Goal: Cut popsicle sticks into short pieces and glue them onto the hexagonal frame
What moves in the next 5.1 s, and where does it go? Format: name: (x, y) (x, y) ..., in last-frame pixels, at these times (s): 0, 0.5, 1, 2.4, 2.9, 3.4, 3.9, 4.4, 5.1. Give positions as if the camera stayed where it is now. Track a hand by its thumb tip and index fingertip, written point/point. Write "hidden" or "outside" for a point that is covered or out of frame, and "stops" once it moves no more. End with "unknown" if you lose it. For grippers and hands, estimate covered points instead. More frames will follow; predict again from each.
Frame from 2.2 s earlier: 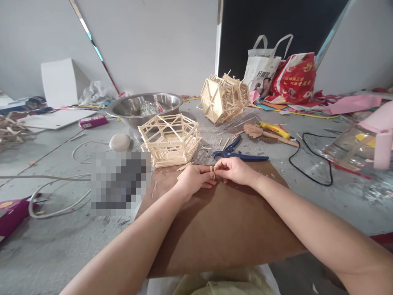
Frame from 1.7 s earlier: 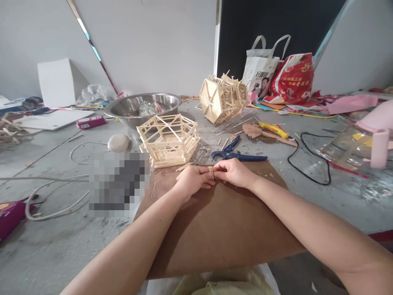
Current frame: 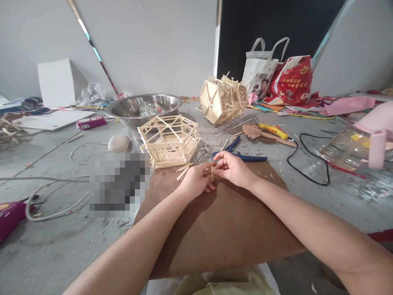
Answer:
medium-length wooden stick: hidden hidden hidden hidden hidden (222, 152) (214, 165) stops
left hand: (216, 177)/(218, 166) (211, 177)/(216, 171) (213, 177)/(209, 185) (206, 172)/(204, 179) (207, 172)/(206, 180) (213, 174)/(215, 176) (214, 176)/(214, 184) (215, 176)/(214, 183) (215, 177)/(217, 180)
right hand: (214, 173)/(214, 162) (214, 173)/(213, 162) (214, 174)/(211, 161) (226, 144)/(224, 144) (225, 143)/(222, 144) (220, 156)/(222, 154) (213, 174)/(215, 172) (212, 172)/(211, 169) (210, 172)/(212, 174)

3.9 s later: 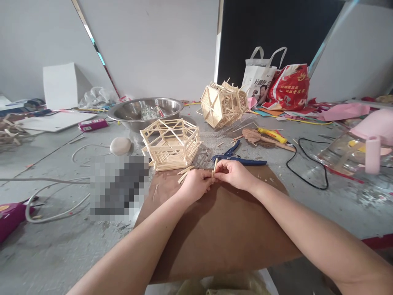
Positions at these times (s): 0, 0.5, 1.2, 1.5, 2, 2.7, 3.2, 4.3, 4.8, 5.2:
blue cutting shears: (234, 157) (234, 157) (234, 157) (234, 157) (233, 158) (246, 139) (239, 143) (223, 153) (214, 164) (215, 164)
medium-length wooden stick: (215, 168) (214, 169) (214, 170) (214, 171) (212, 170) (211, 165) (210, 164) (202, 154) (207, 156) (208, 155)
left hand: (215, 179)/(215, 187) (216, 179)/(215, 186) (216, 180)/(217, 183) (217, 179)/(214, 185) (215, 178)/(213, 185) (218, 174)/(219, 179) (217, 173)/(218, 176) (198, 164)/(197, 174) (200, 167)/(205, 167) (201, 166)/(206, 167)
right hand: (214, 177)/(216, 175) (213, 175)/(212, 172) (211, 175)/(213, 177) (222, 166)/(219, 162) (244, 164)/(238, 158) (241, 151)/(245, 153) (235, 156)/(230, 152) (231, 166)/(230, 154) (223, 173)/(221, 158) (224, 173)/(222, 159)

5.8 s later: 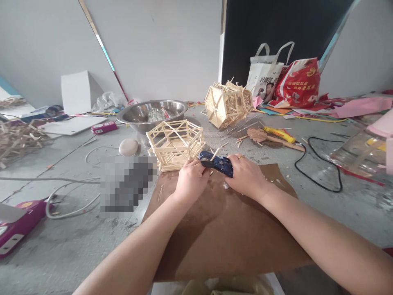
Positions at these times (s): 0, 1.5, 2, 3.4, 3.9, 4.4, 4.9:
blue cutting shears: (219, 165) (254, 194) (252, 193) (252, 157) stops
short wooden stick: hidden hidden hidden (206, 164) (231, 187) (224, 181) (224, 181)
medium-length wooden stick: (214, 156) (229, 170) hidden hidden hidden hidden hidden
left hand: (206, 169)/(208, 175) (222, 183)/(220, 186) (220, 181)/(218, 185) (208, 166)/(208, 172) (230, 189)/(232, 192) (224, 184)/(223, 190) (223, 182)/(222, 192)
right hand: (229, 174)/(228, 163) (230, 173)/(250, 197) (232, 172)/(246, 196) (247, 140)/(244, 141) (242, 138)/(241, 141) (243, 136)/(240, 138) (242, 130)/(240, 131)

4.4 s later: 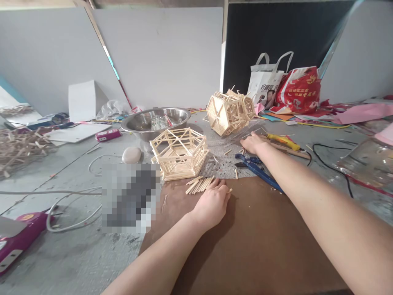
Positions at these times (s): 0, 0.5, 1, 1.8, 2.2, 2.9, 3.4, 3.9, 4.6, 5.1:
short wooden stick: (230, 191) (229, 191) (224, 184) (214, 182) (215, 181) (215, 179) hidden hidden hidden (224, 193)
clear and red chopstick wrapper: hidden hidden (251, 118) (237, 168) (225, 166) (211, 219) (209, 225) (222, 206) (222, 208) (225, 216)
long wooden chopstick: hidden hidden (251, 118) (237, 168) (230, 168) (211, 219) (208, 223) (222, 202) (222, 194) (228, 199)
long wooden chopstick: hidden hidden (252, 120) (238, 170) (230, 169) (213, 220) (210, 224) (224, 203) (224, 194) (230, 200)
left hand: (230, 194)/(229, 200) (229, 192)/(228, 202) (224, 185)/(224, 193) (230, 185)/(220, 195) (203, 165)/(204, 167) (228, 182)/(226, 191) (219, 197)/(215, 200) (232, 191)/(226, 201) (233, 186)/(226, 201) (240, 196)/(233, 209)
right hand: (246, 143)/(244, 145) (246, 137)/(244, 137) (265, 103)/(259, 100) (257, 144)/(258, 142) (249, 171)/(247, 167) (222, 192)/(222, 194) (223, 188)/(223, 186) (236, 158)/(233, 165) (223, 177)/(225, 185) (239, 157)/(235, 162)

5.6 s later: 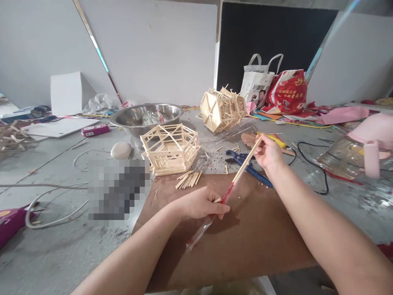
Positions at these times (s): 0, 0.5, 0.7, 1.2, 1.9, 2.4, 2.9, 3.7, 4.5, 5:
short wooden stick: (217, 200) (226, 224) (219, 196) (221, 227) (195, 168) (211, 177) (217, 186) hidden (211, 173) (214, 181)
clear and red chopstick wrapper: (210, 218) (253, 268) (246, 240) (257, 236) (243, 247) hidden hidden hidden hidden hidden
long wooden chopstick: (242, 168) (238, 153) (237, 165) (230, 175) (219, 200) (219, 185) (223, 178) (211, 163) (241, 144) (223, 150)
long wooden chopstick: (244, 170) (239, 154) (238, 166) (232, 176) (221, 201) (223, 187) (225, 178) (228, 148) (227, 151) (227, 151)
left hand: (231, 210)/(222, 222) (240, 264)/(241, 249) (234, 208)/(227, 212) (236, 247)/(244, 256) (205, 167)/(208, 175) (218, 179)/(221, 186) (227, 191)/(227, 194) (215, 174)/(215, 179) (216, 177)/(215, 188) (221, 185)/(216, 195)
right hand: (262, 132)/(259, 138) (259, 135)/(255, 138) (249, 138)/(246, 142) (239, 146)/(237, 149) (229, 162)/(227, 166) (231, 152)/(229, 155) (235, 147)/(231, 150) (233, 157)/(228, 152) (233, 152)/(228, 152) (215, 171)/(215, 167)

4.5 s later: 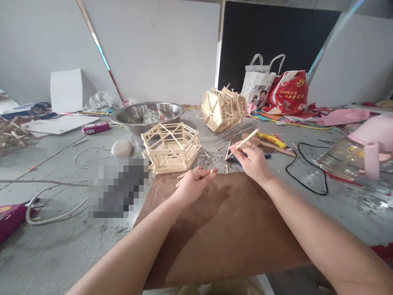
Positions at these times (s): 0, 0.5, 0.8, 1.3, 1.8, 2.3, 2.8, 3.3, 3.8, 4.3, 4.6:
short wooden stick: (212, 172) (215, 180) (214, 183) (214, 184) hidden hidden hidden hidden hidden (214, 181) (214, 180)
long wooden chopstick: (242, 143) (224, 150) (220, 155) (220, 156) (215, 161) (216, 153) (218, 155) (223, 158) (225, 155) (216, 150) (216, 150)
left hand: (216, 176)/(215, 187) (221, 184)/(216, 194) (220, 187)/(216, 196) (221, 189)/(218, 196) (221, 190)/(216, 197) (221, 187)/(216, 195) (221, 190)/(220, 195) (221, 189)/(223, 194) (221, 188)/(223, 192) (217, 182)/(218, 189) (218, 182)/(217, 190)
right hand: (233, 151)/(229, 152) (216, 170)/(216, 166) (214, 173)/(215, 171) (213, 176)/(215, 173) (213, 183)/(209, 180) (213, 181)/(211, 179) (216, 182)/(215, 182) (217, 185)/(216, 184) (216, 184)/(217, 182) (255, 169)/(257, 161) (256, 173)/(255, 170)

